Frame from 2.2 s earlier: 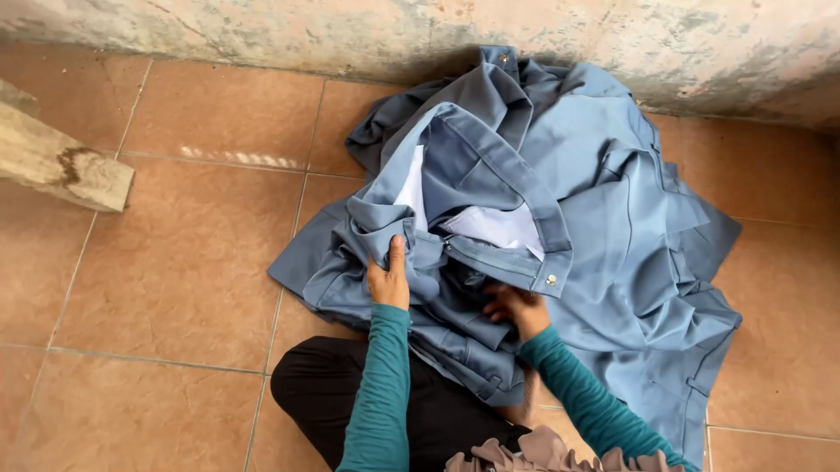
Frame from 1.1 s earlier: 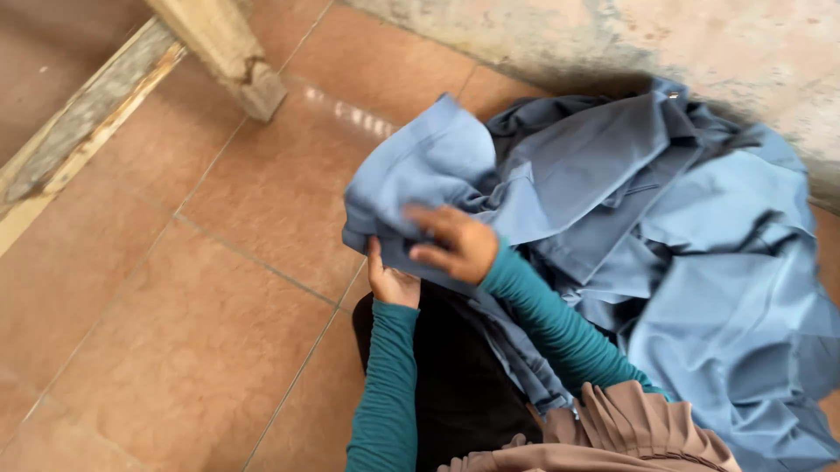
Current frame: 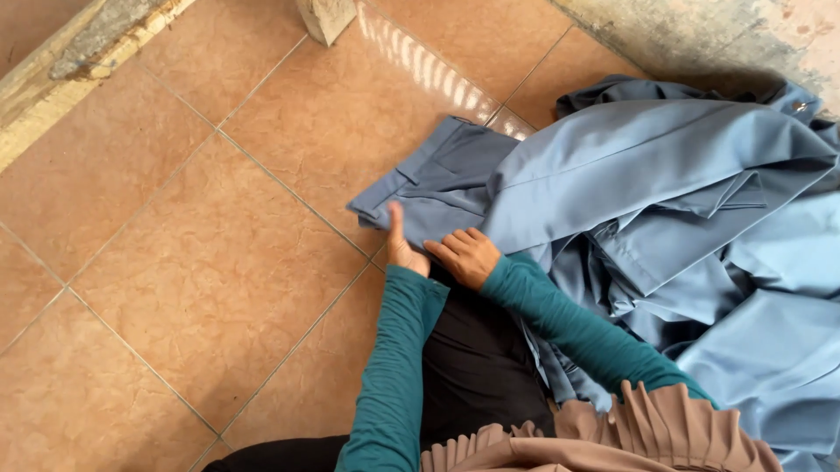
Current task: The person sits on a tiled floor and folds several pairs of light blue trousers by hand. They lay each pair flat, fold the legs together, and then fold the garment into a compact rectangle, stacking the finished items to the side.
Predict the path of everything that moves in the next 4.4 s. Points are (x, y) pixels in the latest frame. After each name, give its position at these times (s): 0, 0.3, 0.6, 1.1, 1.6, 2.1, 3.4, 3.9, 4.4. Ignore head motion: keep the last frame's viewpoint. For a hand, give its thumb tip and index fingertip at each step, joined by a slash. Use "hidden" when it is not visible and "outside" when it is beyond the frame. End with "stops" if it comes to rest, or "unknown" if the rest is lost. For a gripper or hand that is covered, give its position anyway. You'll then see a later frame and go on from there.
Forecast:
light blue trousers: (577, 177) (553, 179) (527, 179) (408, 192) (331, 254) (286, 284) (164, 377) (112, 392) (175, 373)
left hand: (387, 204)/(414, 201) (374, 189)/(375, 205) (328, 183)/(327, 190) (174, 250)/(202, 246) (149, 422)/(176, 430) (248, 358)/(271, 356) (243, 338)/(262, 346) (88, 413)/(127, 420) (206, 405)/(228, 416)
right hand: (436, 253)/(428, 246) (471, 220)/(477, 224) (475, 238)/(483, 225) (370, 242)/(379, 248) (311, 333)/(315, 335) (275, 366)/(277, 368) (339, 259)/(346, 268) (341, 205)/(357, 191) (368, 224)/(379, 217)

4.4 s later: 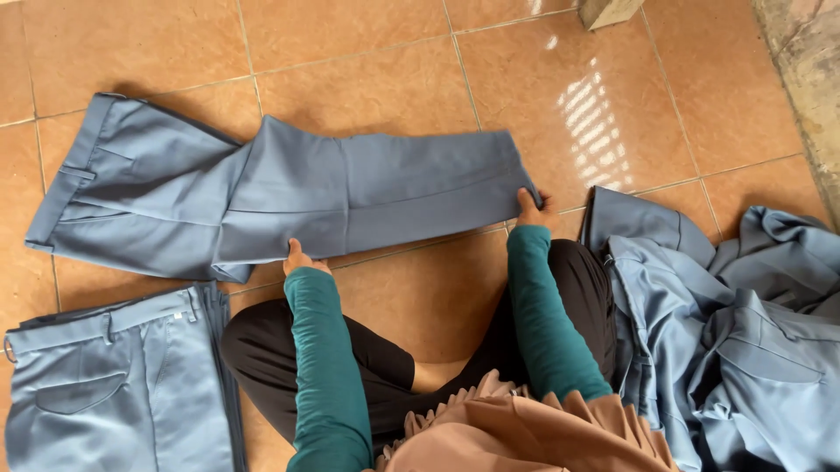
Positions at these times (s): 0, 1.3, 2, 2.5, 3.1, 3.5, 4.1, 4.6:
light blue trousers: (289, 197) (298, 189) (323, 197) (325, 192) (307, 190) (303, 187) (281, 215) (285, 214)
left hand: (288, 239)/(289, 263) (369, 227)/(380, 241) (339, 148)/(332, 144) (340, 140)/(326, 127) (352, 150)/(340, 128) (387, 180)/(375, 158) (388, 213)/(369, 191) (340, 210)/(318, 194)
right hand: (519, 189)/(532, 189) (539, 191)/(545, 172) (525, 142)/(533, 136) (527, 133)/(540, 127) (506, 145)/(519, 125) (464, 175)/(473, 152) (437, 210)/(439, 183) (496, 183)/(509, 164)

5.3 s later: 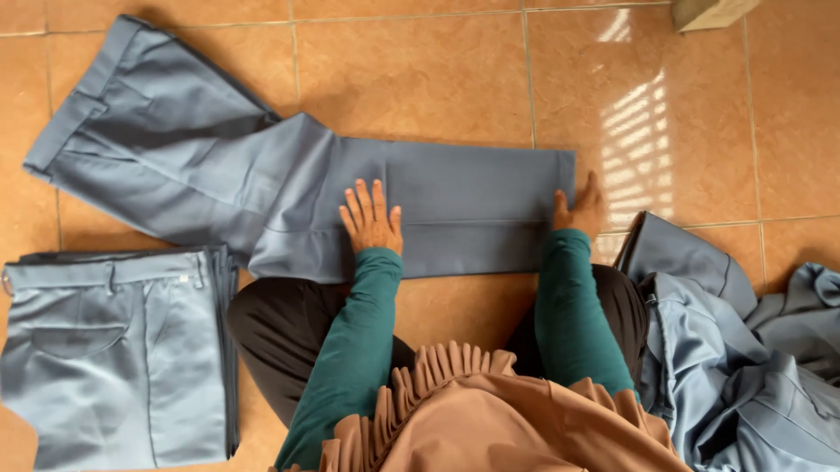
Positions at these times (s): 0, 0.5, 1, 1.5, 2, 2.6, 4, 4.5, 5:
light blue trousers: (308, 197) (314, 199) (436, 187) (393, 176) (376, 178) (354, 194) (353, 195) (349, 203) (376, 198)
left hand: (398, 208)/(376, 183) (421, 232)/(399, 210) (545, 216)/(529, 193) (403, 170)/(428, 171) (391, 214)/(378, 194) (412, 210)/(398, 187) (386, 217)/(365, 195) (408, 246)/(387, 222) (426, 243)/(408, 221)
right hand: (556, 191)/(592, 171) (532, 213)/(550, 208) (709, 186)/(713, 151) (432, 184)/(456, 149) (458, 219)/(472, 192) (419, 217)/(421, 190) (519, 203)/(537, 179) (501, 218)/(514, 195) (570, 228)/(578, 194)

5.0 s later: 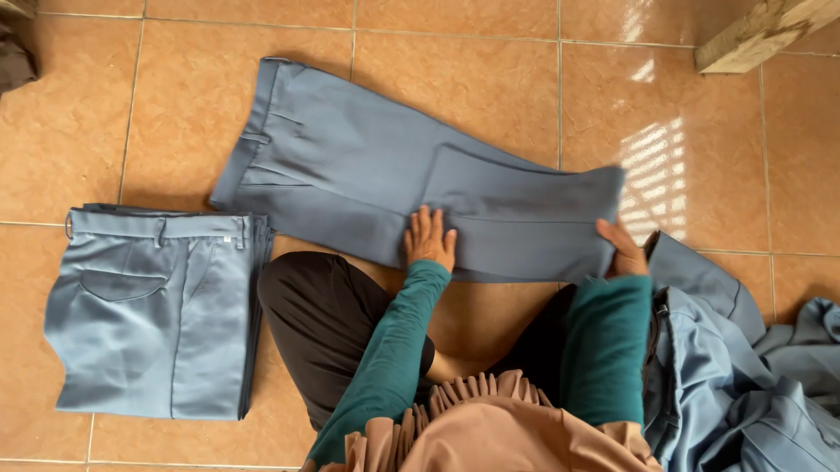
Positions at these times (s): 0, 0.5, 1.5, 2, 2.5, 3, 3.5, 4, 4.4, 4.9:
light blue trousers: (413, 184) (466, 178) (488, 197) (485, 196) (479, 203) (480, 206) (481, 200) (476, 207) (478, 208) (433, 203)
left hand: (453, 233)/(438, 211) (482, 281)/(471, 262) (416, 219)/(399, 203) (422, 224)/(401, 194) (408, 195)/(400, 172) (441, 176)/(437, 152) (474, 228)/(465, 200) (413, 231)/(388, 203) (421, 228)/(391, 212) (465, 177)/(417, 163)
right hand: (594, 223)/(603, 196) (565, 146)/(594, 116) (519, 224)/(522, 193) (506, 209)/(517, 184) (545, 205)/(554, 186) (529, 175)/(541, 152) (481, 228)/(492, 204) (543, 222)/(563, 205) (488, 312)/(496, 250) (464, 276)/(469, 255)

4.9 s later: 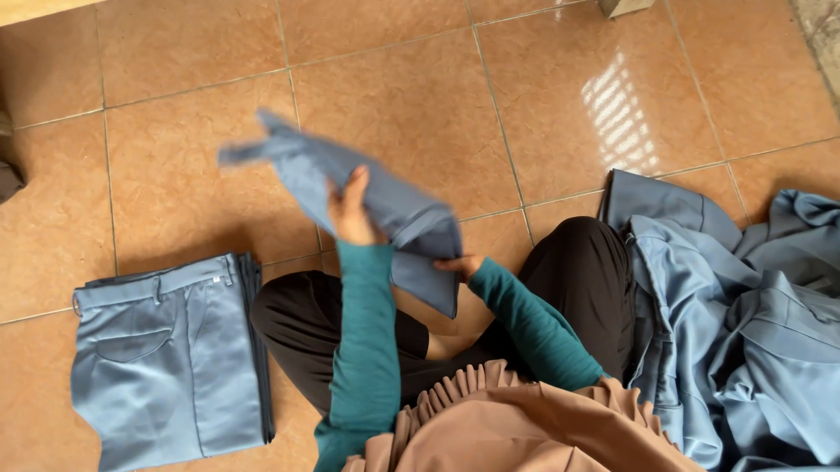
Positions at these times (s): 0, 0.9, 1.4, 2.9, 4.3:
light blue trousers: (374, 203) (412, 186) (414, 190) (147, 353) (133, 385)
left hand: (374, 168)/(340, 170) (432, 223)/(426, 197) (362, 208)/(337, 192) (95, 351)/(75, 360) (207, 296)/(172, 294)
right hand: (428, 264)/(433, 245) (440, 208)/(452, 183) (456, 201)/(467, 178) (186, 314)/(216, 271) (226, 287)/(207, 270)

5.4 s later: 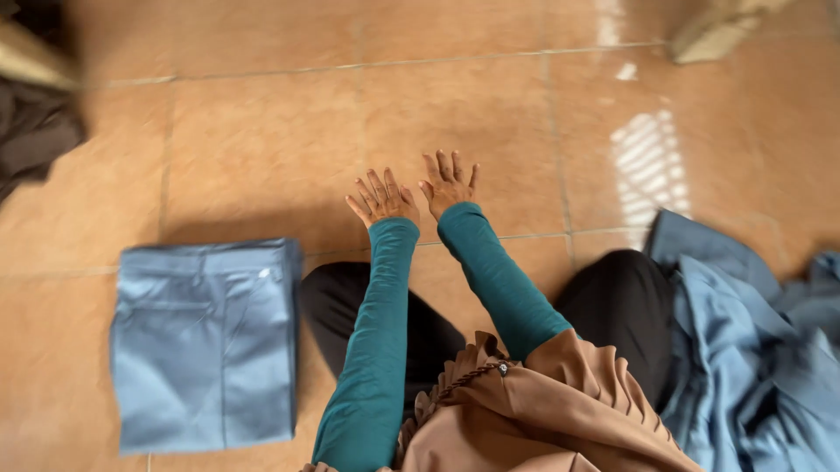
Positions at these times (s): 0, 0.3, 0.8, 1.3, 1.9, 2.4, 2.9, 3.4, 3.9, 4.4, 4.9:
light blue trousers: hidden hidden outside outside (821, 455) outside (830, 307) (834, 301) (825, 242) (693, 223) (577, 193)
left hand: (405, 190)/(387, 170) (566, 194)/(560, 167) (828, 412)/outside (813, 411)/(815, 392) (719, 282)/(715, 270) (782, 241)/(791, 216) (701, 285)/(680, 262) (683, 310)/(685, 293) (669, 231)/(650, 221) (541, 198)/(505, 198) (366, 173)/(357, 160)
right hand: (420, 181)/(426, 154) (594, 193)/(614, 172) outside (829, 463)/outside outside (839, 459)/(821, 455) outside (751, 354)/(771, 308) (784, 202)/(790, 198) (516, 237)/(523, 212) (519, 238)/(503, 227)

